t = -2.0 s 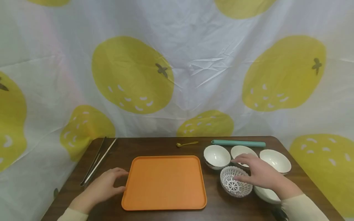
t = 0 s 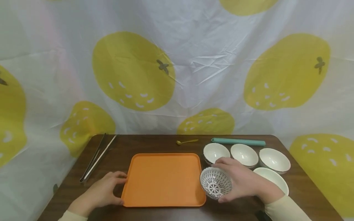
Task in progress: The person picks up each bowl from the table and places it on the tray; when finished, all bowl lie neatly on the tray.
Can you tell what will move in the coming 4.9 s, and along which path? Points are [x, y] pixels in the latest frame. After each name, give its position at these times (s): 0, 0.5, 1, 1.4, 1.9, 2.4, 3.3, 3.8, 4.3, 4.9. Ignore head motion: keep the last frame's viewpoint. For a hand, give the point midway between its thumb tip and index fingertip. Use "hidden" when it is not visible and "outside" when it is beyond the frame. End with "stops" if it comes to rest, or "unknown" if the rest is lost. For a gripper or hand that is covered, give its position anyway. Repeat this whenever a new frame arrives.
black-and-white patterned bowl: [216, 183] [187, 175] [167, 163] [155, 161] [142, 158] stops
right hand: [214, 178] [189, 171] [170, 160] [158, 157] [146, 155] [146, 154] [179, 164] [201, 166] [223, 169] [250, 171]

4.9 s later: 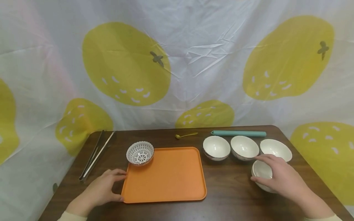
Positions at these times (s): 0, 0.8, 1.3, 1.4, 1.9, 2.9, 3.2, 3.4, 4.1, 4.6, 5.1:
pale green-white bowl: [269, 176] [269, 176] [270, 176] [270, 176] [262, 179] [196, 177] [176, 177] [164, 179] [141, 182] stops
right hand: [250, 164] [267, 172] [267, 174] [266, 174] [259, 175] [199, 173] [179, 173] [169, 174] [147, 177] [147, 178] [175, 165]

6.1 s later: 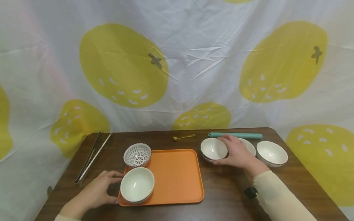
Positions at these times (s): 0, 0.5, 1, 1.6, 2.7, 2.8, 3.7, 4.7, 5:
white bowl with dark rim: [214, 150] [214, 150] [213, 150] [198, 156] [164, 165] stops
right hand: [215, 148] [215, 147] [213, 147] [199, 153] [169, 161] [168, 161] [206, 151] [239, 147] [239, 147]

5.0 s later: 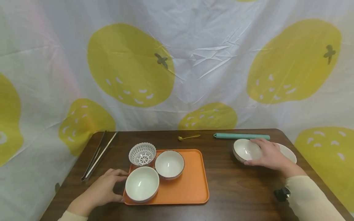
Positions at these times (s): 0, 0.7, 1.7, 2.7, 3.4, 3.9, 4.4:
white bowl with dark rim: [247, 151] [228, 153] [196, 153] stops
right hand: [245, 149] [227, 150] [197, 151] [215, 152] [259, 148] [270, 150] [275, 153]

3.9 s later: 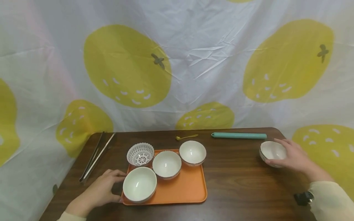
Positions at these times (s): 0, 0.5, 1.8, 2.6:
white bowl with dark rim: [275, 154] [275, 154] [226, 164] [198, 181]
right hand: [266, 148] [271, 151] [226, 161] [199, 178]

